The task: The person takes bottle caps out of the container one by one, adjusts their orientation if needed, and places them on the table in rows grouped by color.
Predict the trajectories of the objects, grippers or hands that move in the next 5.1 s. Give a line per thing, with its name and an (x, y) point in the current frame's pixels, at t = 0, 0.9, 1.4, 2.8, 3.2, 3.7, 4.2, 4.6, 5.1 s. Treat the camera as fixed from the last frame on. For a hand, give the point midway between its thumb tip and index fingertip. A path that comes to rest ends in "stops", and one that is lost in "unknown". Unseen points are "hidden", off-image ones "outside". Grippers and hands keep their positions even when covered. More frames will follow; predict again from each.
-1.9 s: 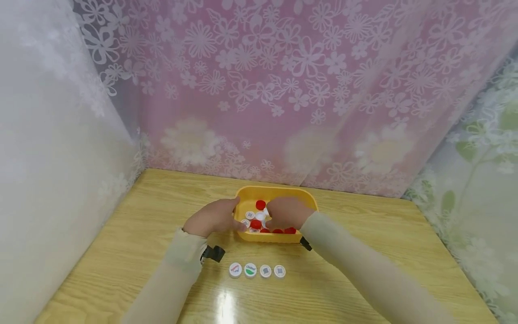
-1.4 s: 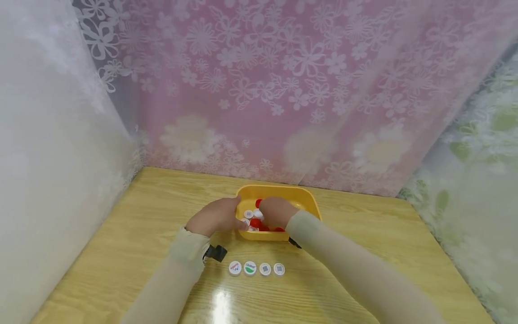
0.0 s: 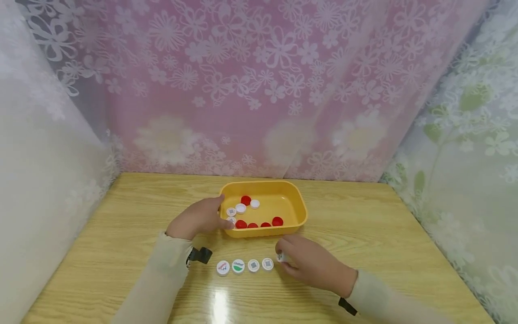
white bottle cap with teal print: (255, 203) (255, 203) (255, 203) (251, 204) (247, 203) (228, 290) (218, 296) (219, 290) (220, 286)
right hand: (284, 259) (283, 267) (281, 264) (257, 208) (248, 208) (232, 291) (227, 298) (232, 294) (231, 256)

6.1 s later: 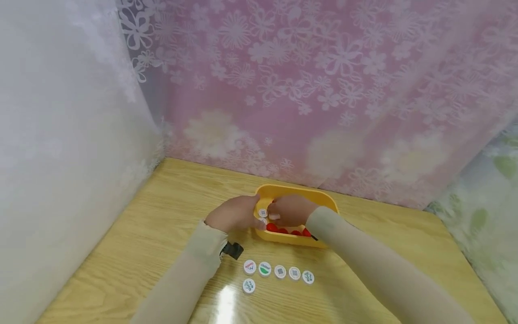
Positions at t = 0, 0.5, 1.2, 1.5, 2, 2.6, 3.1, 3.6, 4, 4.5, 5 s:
plain white bottle cap: (274, 216) (280, 212) (270, 292) (269, 299) (265, 291) stops
right hand: (277, 220) (282, 217) (273, 291) (275, 301) (272, 298) (273, 293) (293, 239) (321, 207) (320, 206) (311, 212) (308, 209)

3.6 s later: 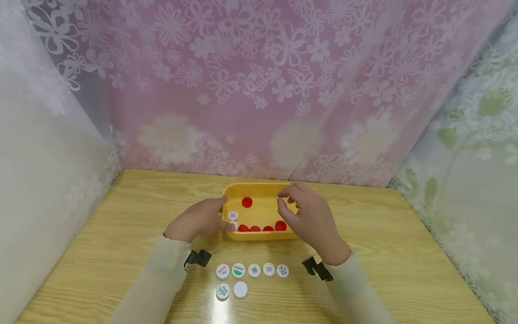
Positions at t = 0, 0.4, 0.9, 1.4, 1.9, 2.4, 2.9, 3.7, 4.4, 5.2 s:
white bottle cap with QR code: (233, 224) (233, 224) (233, 224) (233, 224) (233, 224) hidden hidden (237, 206) (261, 205) (270, 251)
left hand: (237, 212) (234, 213) (233, 219) (232, 220) (233, 220) (232, 226) (233, 224) (234, 222) (233, 217) (233, 215)
right hand: (283, 201) (283, 200) (276, 207) (272, 204) (251, 205) (236, 222) (236, 226) (240, 208) (265, 210) (273, 251)

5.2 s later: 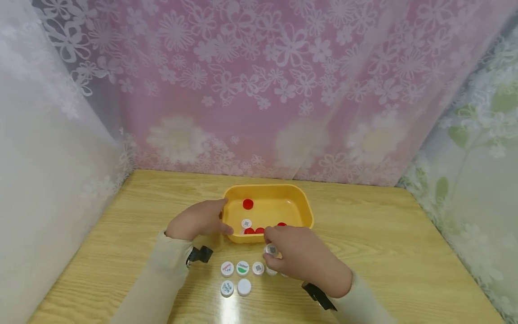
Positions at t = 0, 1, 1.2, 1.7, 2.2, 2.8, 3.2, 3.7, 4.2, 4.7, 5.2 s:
white bottle cap with QR code: (271, 249) (259, 273) (259, 283) (257, 287) (258, 287) stops
right hand: (275, 250) (267, 273) (266, 277) (265, 281) (267, 282) (267, 282) (269, 284) (269, 254) (258, 214) (253, 223) (254, 223)

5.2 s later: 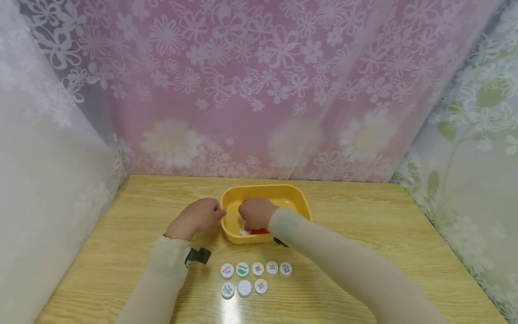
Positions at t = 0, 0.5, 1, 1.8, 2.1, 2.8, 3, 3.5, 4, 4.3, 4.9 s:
white bottle cap with QR code: hidden hidden hidden hidden hidden hidden hidden (264, 233) (276, 287) stops
right hand: (252, 224) (252, 226) (256, 222) (262, 225) (262, 226) (261, 226) (261, 223) (268, 237) (279, 290) (283, 293) (278, 282)

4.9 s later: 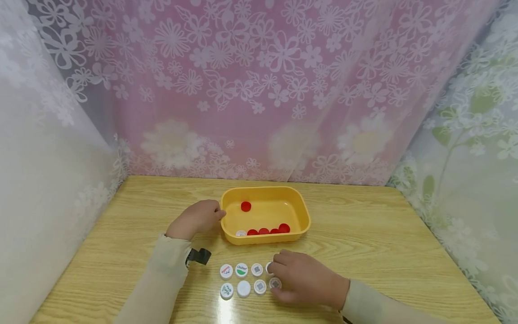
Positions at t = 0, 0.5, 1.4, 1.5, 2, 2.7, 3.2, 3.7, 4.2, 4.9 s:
white bottle cap with gray print: (241, 233) (241, 233) (241, 233) (243, 233) (249, 231) (250, 230) (249, 231) (269, 227) (294, 281) (294, 286)
left hand: (226, 217) (227, 218) (226, 216) (226, 216) (227, 215) (231, 209) (237, 217) stops
right hand: (277, 282) (256, 231) (245, 235) (243, 236) (253, 233) (254, 232) (252, 232) (277, 229) (298, 281) (299, 289)

